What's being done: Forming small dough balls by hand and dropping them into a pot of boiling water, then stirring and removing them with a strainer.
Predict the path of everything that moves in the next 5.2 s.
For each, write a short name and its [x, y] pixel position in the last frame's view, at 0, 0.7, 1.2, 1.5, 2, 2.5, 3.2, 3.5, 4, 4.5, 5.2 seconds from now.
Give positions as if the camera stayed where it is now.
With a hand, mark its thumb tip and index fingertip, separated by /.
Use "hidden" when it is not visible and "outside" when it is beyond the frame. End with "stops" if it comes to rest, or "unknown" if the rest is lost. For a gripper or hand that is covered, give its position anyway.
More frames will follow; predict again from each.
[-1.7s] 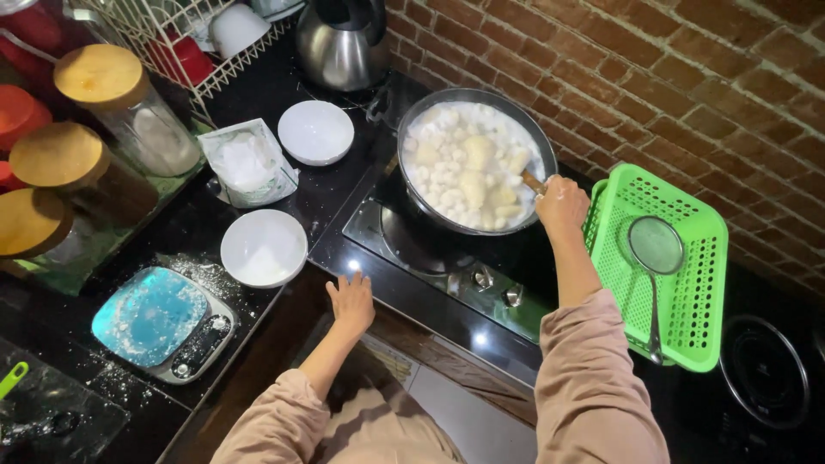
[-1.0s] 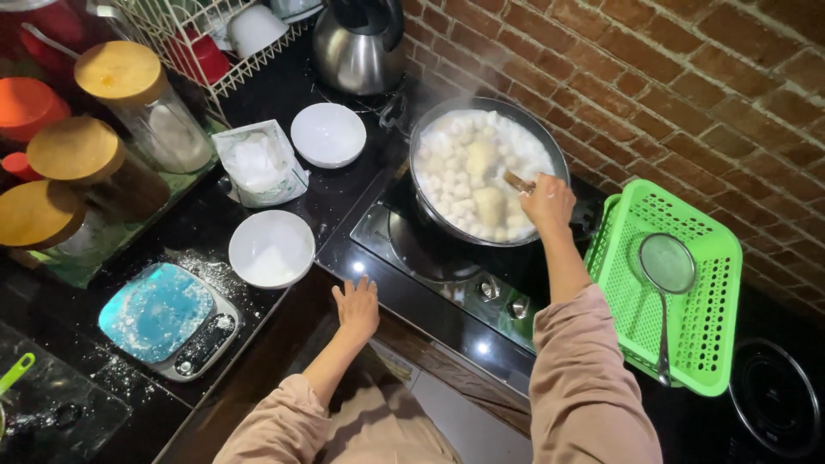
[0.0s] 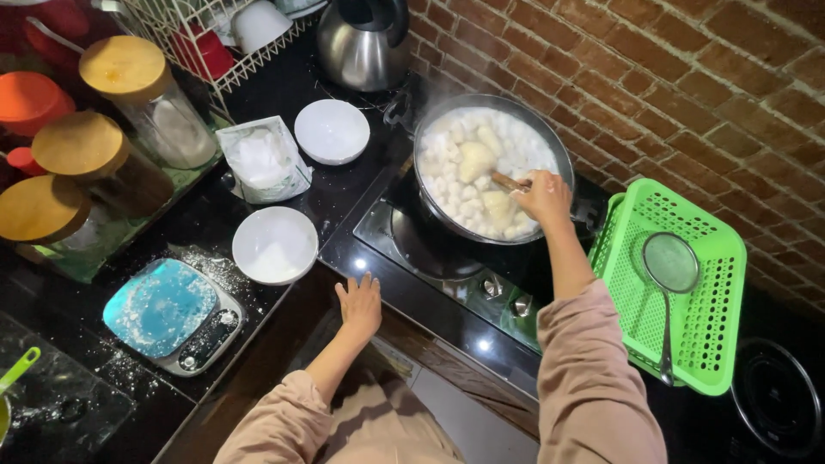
wooden spatula: [505, 182] [493, 196] [554, 179] [580, 187] [557, 205] [532, 178] [499, 171] [528, 172] [574, 208] [530, 231] [477, 202]
right hand: [517, 193]/[518, 185] [509, 209]/[513, 198] [601, 198]/[599, 189] [616, 194]/[615, 198] [577, 214]/[579, 212] [548, 186]/[551, 187] [528, 186]/[526, 173] [578, 194]/[575, 176] [621, 185]/[618, 194] [556, 243]/[560, 225] [487, 217]/[495, 204]

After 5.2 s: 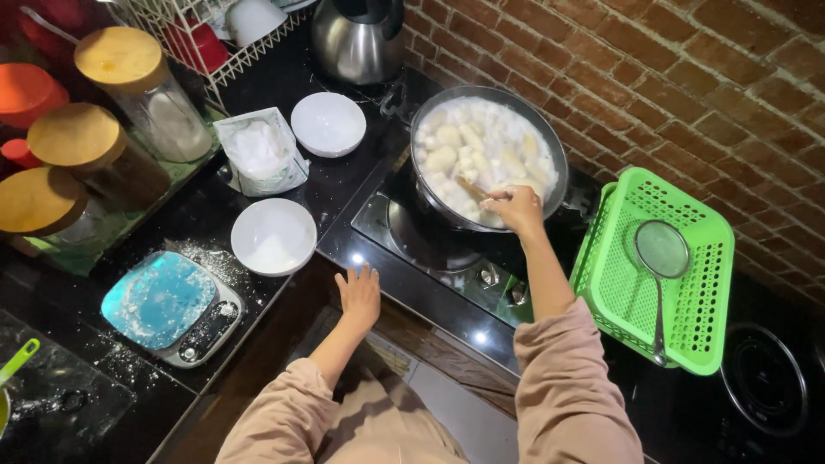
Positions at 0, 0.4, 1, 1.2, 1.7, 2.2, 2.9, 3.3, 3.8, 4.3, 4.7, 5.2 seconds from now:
wooden spatula: [473, 191] [474, 178] [505, 159] [502, 166] [503, 176] [500, 175] [438, 135] [403, 120] [399, 120] [392, 128] stops
left hand: [369, 289]/[376, 272] [366, 294]/[375, 272] [305, 253]/[298, 231] [273, 263]/[242, 242] [267, 262]/[234, 259] [267, 256]/[242, 258] [270, 257]/[248, 258] [269, 257]/[246, 259] [271, 257]/[246, 259] [273, 259]/[248, 259] [271, 258]/[245, 260] [261, 254]/[239, 260]
right hand: [484, 205]/[491, 193] [492, 198]/[497, 192] [544, 198]/[541, 199] [542, 208]/[540, 206] [522, 227]/[537, 215] [517, 229]/[528, 218] [438, 179]/[451, 169] [394, 149]/[404, 145] [377, 160]/[398, 152] [378, 199]/[394, 198] [345, 202]/[359, 197] [344, 142]/[366, 150]

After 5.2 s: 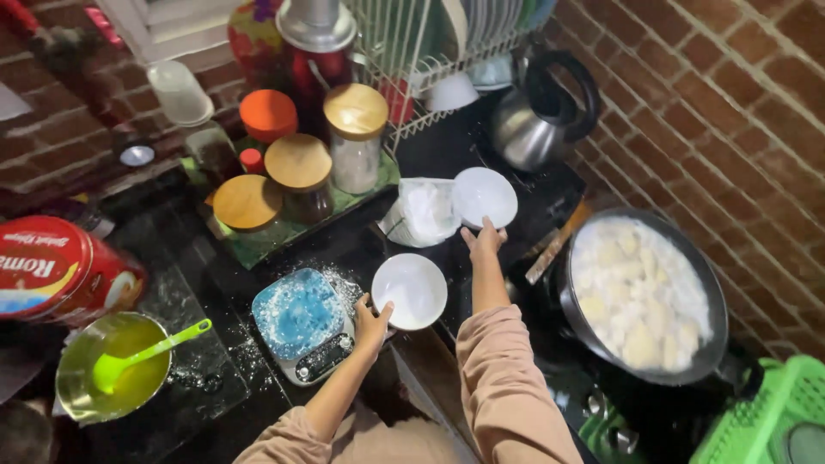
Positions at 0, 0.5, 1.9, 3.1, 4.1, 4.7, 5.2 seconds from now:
white bowl with flour: [409, 291] [410, 292] [393, 327] hidden hidden hidden hidden
white bowl: [483, 198] [487, 204] [415, 291] [413, 289] [299, 351] [188, 458] outside
left hand: [392, 303]/[367, 298] [388, 302]/[370, 292] [360, 273]/[371, 276] [388, 295]/[373, 277] [277, 356]/[264, 349] [168, 458]/[172, 457] outside
right hand: [489, 218]/[502, 229] [486, 227]/[505, 232] [443, 309]/[454, 289] [437, 294]/[446, 283] [347, 332]/[354, 306] [253, 418]/[259, 383] outside/[211, 432]

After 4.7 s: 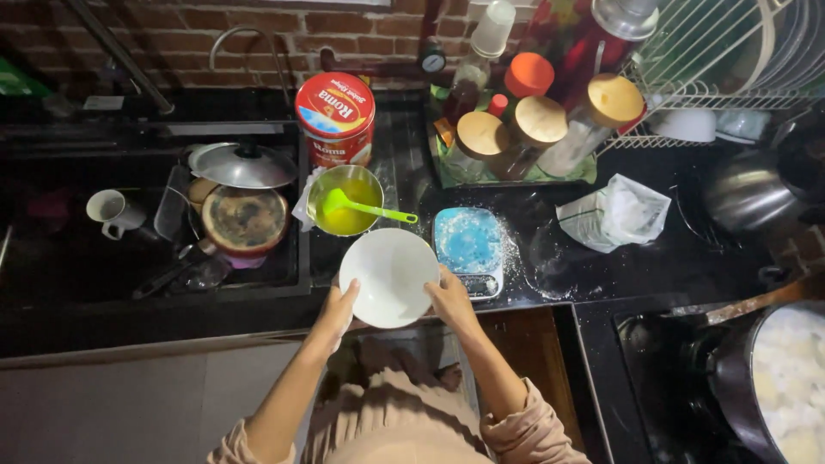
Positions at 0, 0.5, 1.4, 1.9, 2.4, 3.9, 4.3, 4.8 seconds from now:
white bowl: [389, 277] [334, 299] [341, 281] [345, 272] stops
blue kitchen scale: [469, 251] [469, 251] [469, 251] [469, 251] [466, 251] [451, 235] stops
white plastic flour bag: [615, 214] [615, 214] [615, 214] [615, 214] [615, 214] [611, 210] [594, 211] [529, 203]
left hand: [367, 273]/[353, 280] [304, 299]/[297, 301] [311, 279]/[301, 289] [296, 273]/[271, 262] [448, 258]/[435, 244] [602, 212]/[582, 202] [571, 193]/[571, 183] [502, 176]/[500, 165]
right hand: [424, 284]/[428, 265] [371, 297]/[375, 282] [372, 281]/[386, 269] [499, 263]/[509, 252] [494, 261]/[498, 253] [632, 217]/[639, 216] [616, 217]/[619, 214] [542, 214]/[547, 215]

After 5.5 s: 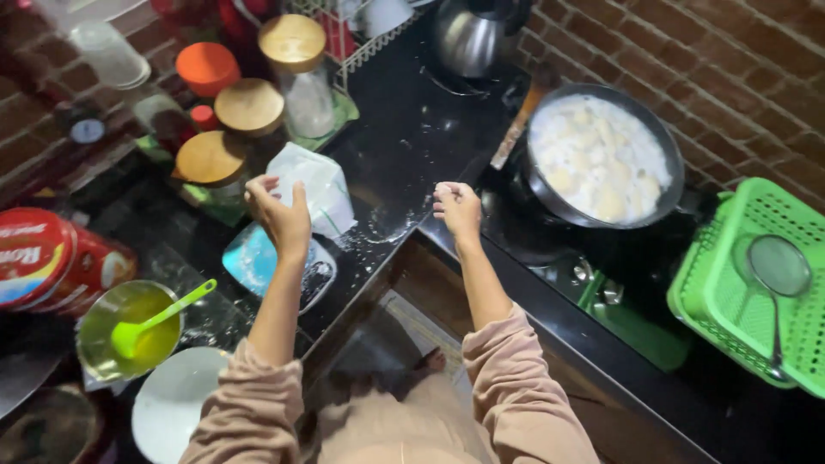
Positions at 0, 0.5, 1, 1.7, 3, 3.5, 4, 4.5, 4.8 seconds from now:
wooden spatula: [518, 124] [518, 124] [512, 125] [511, 131] [499, 133] stops
metal mesh strainer: hidden hidden hidden hidden [778, 270] [743, 180] [680, 180] [636, 189] [636, 198]
left hand: [298, 187]/[273, 182] [413, 254]/[404, 238] [404, 261]/[398, 247] [407, 258]/[399, 245] [408, 248]/[394, 241] stops
right hand: [438, 188]/[441, 184] [501, 162]/[492, 168] [490, 156]/[491, 150] [499, 170]/[488, 173] [779, 336]/[784, 330] [779, 273]/[778, 265] [723, 237]/[719, 233] [677, 233]/[672, 231] [683, 242]/[678, 235]

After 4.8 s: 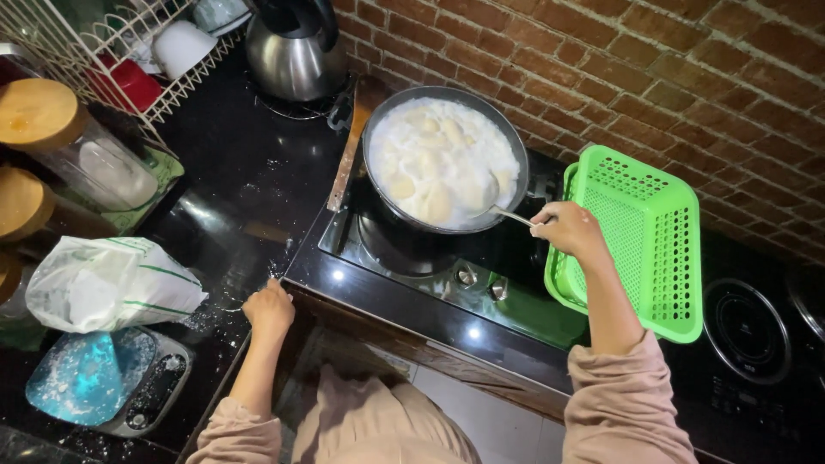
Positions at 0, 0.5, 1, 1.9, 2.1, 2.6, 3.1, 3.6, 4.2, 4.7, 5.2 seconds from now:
metal mesh strainer: [485, 197] [494, 179] [501, 167] [474, 183] [474, 179] [471, 162] [487, 143] [477, 123] [474, 114] [451, 134] [468, 135]
pale dough dumpling: hidden [478, 182] [487, 170] [463, 185] [463, 181] [464, 164] hidden hidden hidden hidden hidden
right hand: [534, 233]/[530, 225] [552, 230]/[551, 223] [566, 224]/[561, 216] [540, 234]/[539, 225] [544, 233]/[543, 223] [541, 218]/[542, 219] [554, 204]/[558, 211] [534, 187]/[534, 182] [531, 176]/[531, 176] [506, 187]/[503, 181] [521, 192]/[521, 183]

